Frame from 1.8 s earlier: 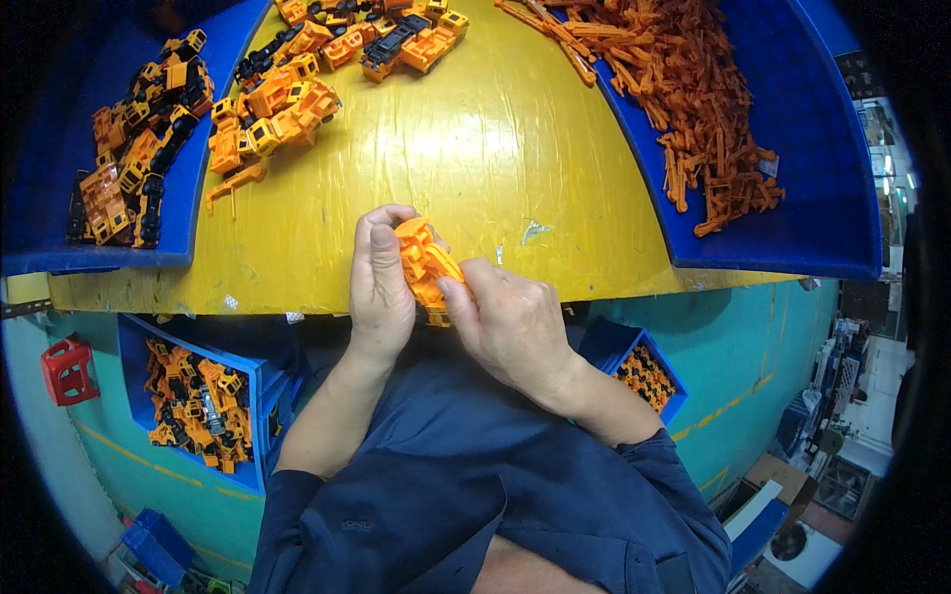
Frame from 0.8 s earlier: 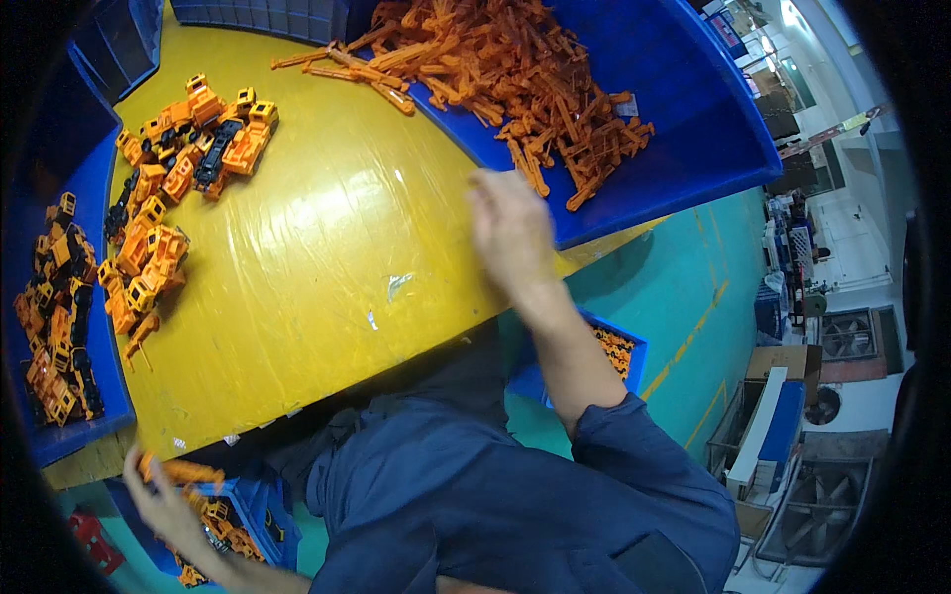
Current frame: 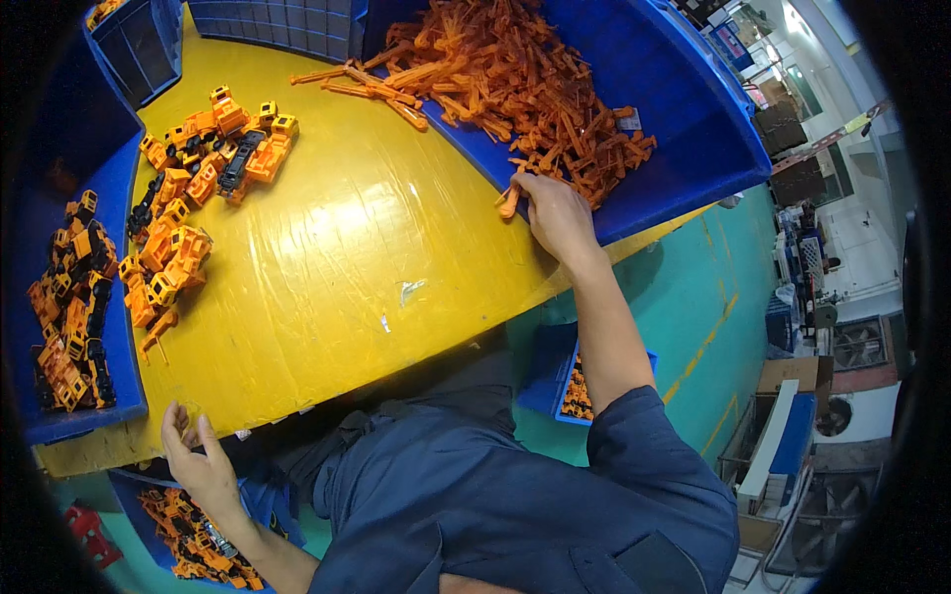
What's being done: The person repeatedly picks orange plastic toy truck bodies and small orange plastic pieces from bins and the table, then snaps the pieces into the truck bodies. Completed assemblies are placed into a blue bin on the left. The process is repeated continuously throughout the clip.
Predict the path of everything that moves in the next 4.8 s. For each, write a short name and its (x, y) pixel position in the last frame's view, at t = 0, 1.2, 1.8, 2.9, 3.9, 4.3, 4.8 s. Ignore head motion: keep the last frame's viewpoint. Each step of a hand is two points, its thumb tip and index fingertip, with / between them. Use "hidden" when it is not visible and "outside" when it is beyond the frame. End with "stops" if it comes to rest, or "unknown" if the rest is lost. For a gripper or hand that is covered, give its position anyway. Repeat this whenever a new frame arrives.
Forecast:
orange toy truck body: (183, 261) (183, 261) (202, 258) (318, 363) (320, 363) (297, 385) hidden
orange plastic crane arm: (514, 195) (369, 342) (399, 340) (342, 367) (331, 348) (311, 378) hidden
left hand: (196, 421)/(174, 404) (330, 355)/(328, 352) (210, 276)/(191, 255) (253, 332)/(306, 308) (273, 333)/(304, 317) (272, 358)/(269, 336) (146, 476)/(123, 472)
right hand: (533, 199)/(517, 182) (357, 359)/(355, 354) (385, 361)/(388, 358) (348, 372)/(332, 353) (333, 367)/(361, 364) (322, 392)/(342, 376) (562, 186)/(562, 176)

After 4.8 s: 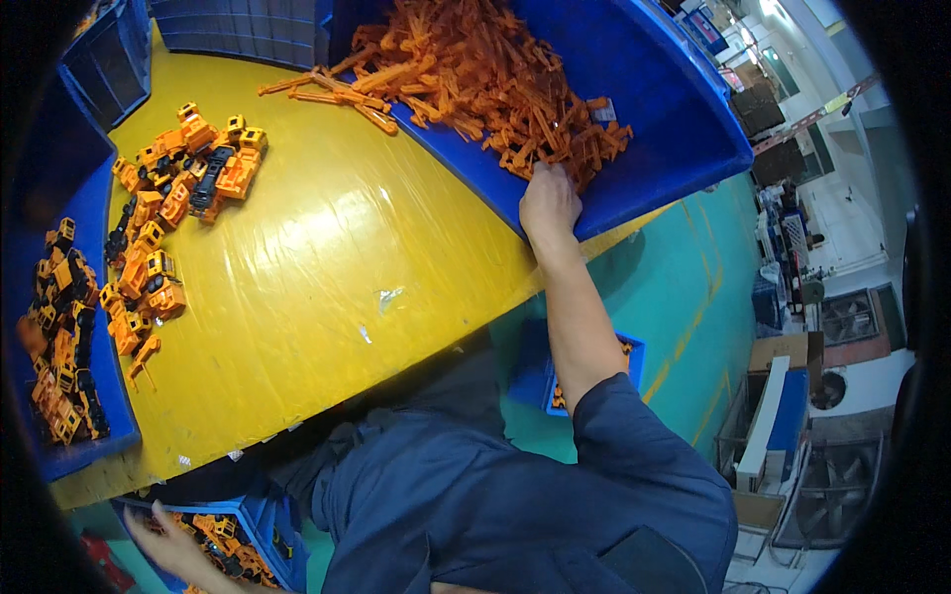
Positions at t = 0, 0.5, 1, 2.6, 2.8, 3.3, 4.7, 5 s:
orange toy truck body: (129, 328) (129, 328) (129, 328) (125, 317) (103, 327) (258, 395) (279, 381) (267, 409)
orange plastic crane arm: hidden (413, 245) (316, 349) (369, 356) (367, 354) (278, 377) (285, 371) (282, 397)
left hand: (147, 503)/(124, 501) (303, 407)/(288, 384) (317, 372)/(313, 360) (134, 320)/(103, 311) (111, 337)/(85, 325) (192, 373)/(234, 335) (233, 362)/(259, 340) (222, 397)/(222, 371)
right hand: (538, 182)/(538, 172) (426, 248)/(409, 233) (329, 359)/(314, 330) (362, 383)/(360, 360) (364, 377)/(364, 359) (293, 387)/(273, 368) (293, 390)/(319, 384) (299, 397)/(310, 376)

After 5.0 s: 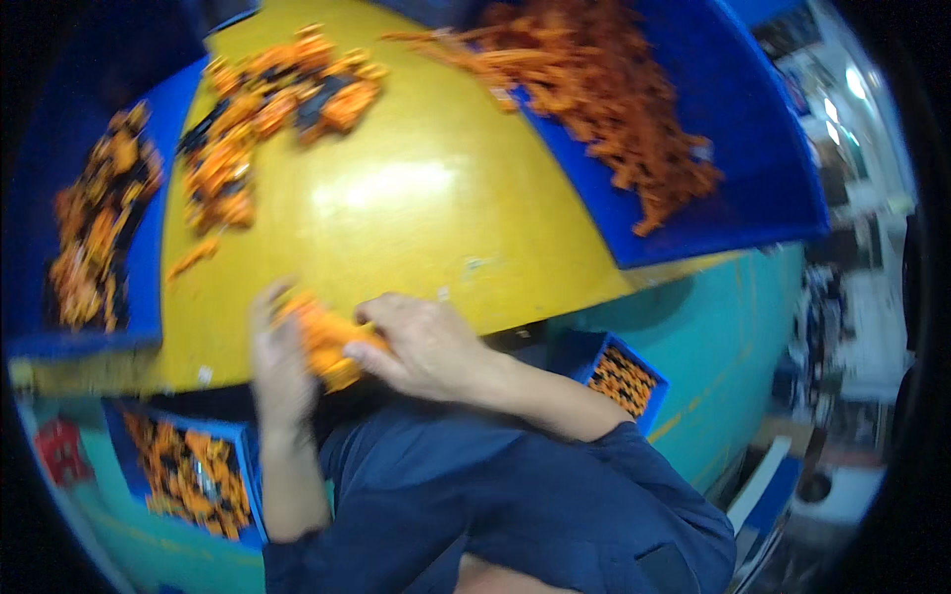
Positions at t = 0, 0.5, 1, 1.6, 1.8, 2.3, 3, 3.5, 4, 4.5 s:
orange toy truck body: (221, 212) (221, 212) (221, 212) (221, 212) (221, 212) (210, 218) (260, 300) (352, 316) stops
orange plastic crane arm: hidden hidden (511, 210) (405, 328) (434, 301) (449, 310) (466, 278) (421, 281) (360, 351) (379, 301)
left hand: (275, 317)/(282, 291) (139, 408)/(112, 402) (325, 341)/(312, 312) (388, 326)/(393, 314) (335, 291)/(334, 280) (198, 217)/(176, 201) (271, 326)/(263, 273) (298, 275)/(343, 259) (303, 282)/(344, 260) (297, 288)/(332, 258)
right hand: (362, 336)/(377, 320) (624, 176)/(639, 168) (517, 229)/(516, 200) (423, 318)/(402, 298) (425, 320)/(419, 309) (437, 324)/(438, 322) (442, 292)/(443, 292) (407, 307)/(407, 285) (383, 342)/(372, 319) (379, 328)/(392, 310)

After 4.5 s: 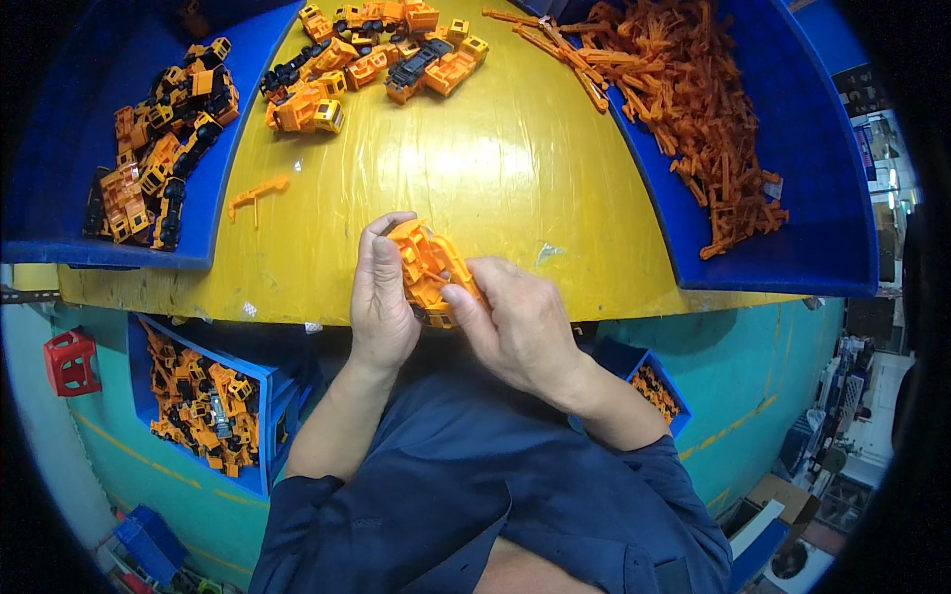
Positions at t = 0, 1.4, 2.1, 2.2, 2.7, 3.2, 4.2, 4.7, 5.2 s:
orange toy truck body: (306, 101) (306, 101) (306, 101) (306, 101) (306, 101) (306, 101) (330, 170) (401, 268) (408, 274)
orange plastic crane arm: hidden hidden (471, 242) (449, 252) (464, 257) (474, 286) (510, 264) (445, 242) (447, 261)
left hand: (371, 239)/(410, 216) (232, 306)/(201, 279) (461, 275)/(456, 240) (455, 278)/(450, 241) (452, 284)/(449, 267) (446, 281)/(449, 272) (281, 136)/(312, 114) (347, 213)/(395, 196) (356, 221)/(403, 206)
right hand: (449, 294)/(464, 279) (692, 197)/(695, 187) (477, 275)/(466, 258) (466, 287)/(457, 270) (460, 299)/(447, 283) (473, 288)/(463, 264) (500, 284)/(491, 260) (433, 263)/(425, 242) (449, 273)/(443, 240)

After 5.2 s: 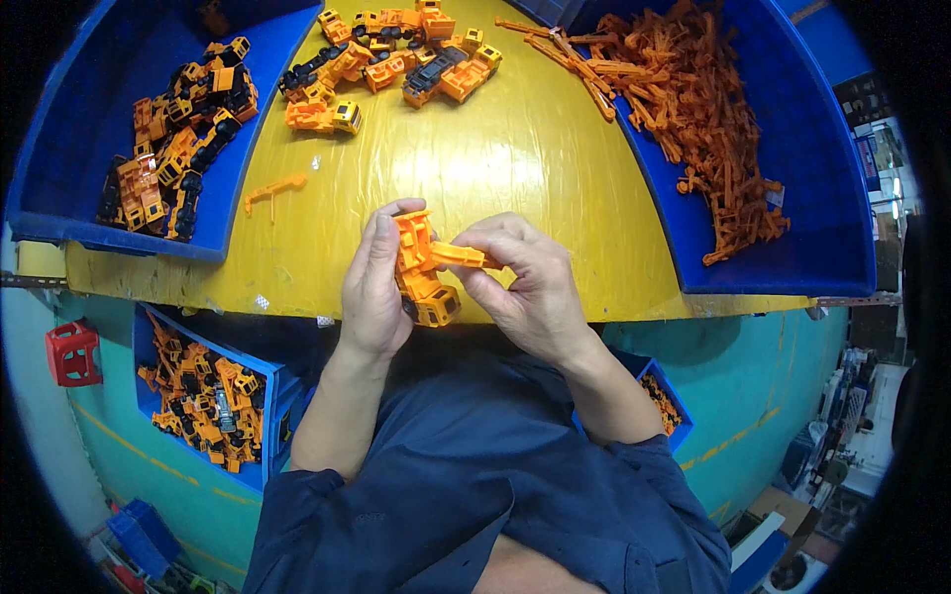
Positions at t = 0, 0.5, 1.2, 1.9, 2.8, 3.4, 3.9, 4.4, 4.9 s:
orange plastic crane arm: (461, 257) (464, 277) (465, 268) (448, 268) hidden hidden hidden hidden hidden
orange toy truck body: (324, 116) (324, 116) (324, 116) (324, 116) (324, 116) (324, 116) (341, 111) (388, 201) (442, 292)
orange plastic crane arm: hidden hidden hidden hidden hidden (647, 198) (563, 251) (534, 262) (483, 270)
left hand: (374, 217)/(419, 204) (383, 222)/(425, 209) (383, 235)/(420, 221) (382, 237)/(415, 223) (151, 331)/(124, 329) (258, 251)/(237, 227) (323, 141)/(320, 95) (366, 199)/(354, 168) (399, 238)/(446, 228)
right hand: (462, 268)/(457, 237) (464, 283)/(463, 257) (458, 294)/(467, 265) (447, 285)/(468, 285) (674, 209)/(671, 190) (652, 215)/(651, 207) (579, 264)/(558, 255) (535, 264)/(517, 250) (474, 286)/(470, 266)

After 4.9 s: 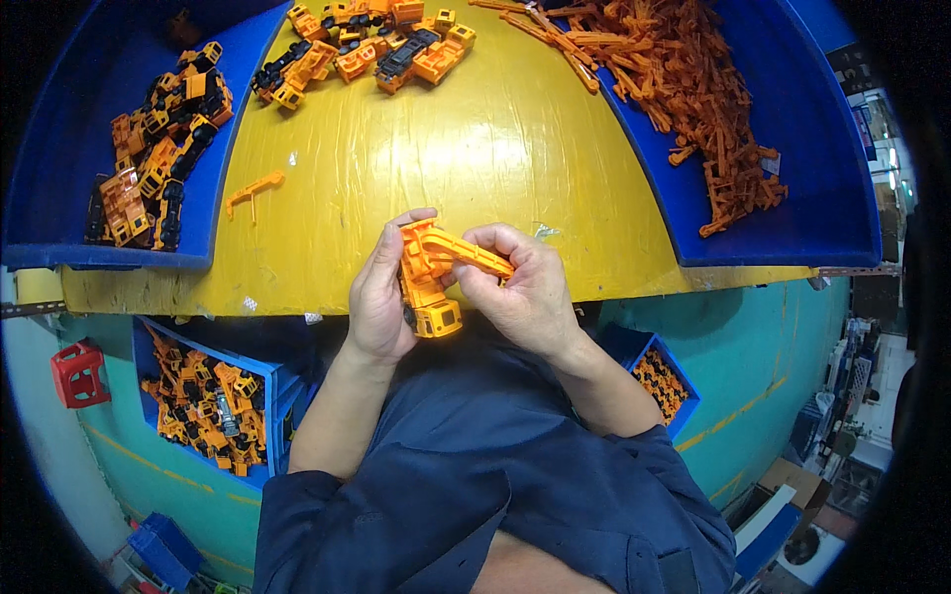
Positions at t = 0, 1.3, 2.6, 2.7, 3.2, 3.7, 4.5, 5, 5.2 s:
orange plastic crane arm: (467, 254) (440, 265) hidden hidden hidden hidden hidden hidden hidden
orange plastic crane arm: hidden hidden (665, 167) (646, 170) (485, 294) (491, 238) (510, 243) (495, 226) (474, 230)
orange toy truck body: (407, 9) (407, 9) (407, 9) (407, 9) (407, 9) (407, 9) (393, 28) (406, 238) (421, 242)
left hand: (379, 228)/(427, 213) (375, 232)/(417, 227) (181, 355)/(153, 349) (239, 326)/(214, 308) (470, 297)/(481, 280) (472, 253)/(465, 252) (397, 44)/(378, 13) (377, 195)/(406, 180) (389, 208)/(422, 191)
right hand: (458, 271)/(452, 251) (438, 282)/(466, 292) (655, 178)/(656, 175) (638, 181)/(635, 176) (490, 300)/(477, 305) (480, 243)/(473, 237) (498, 255)/(505, 236) (473, 238)/(473, 226) (451, 243)/(461, 231)

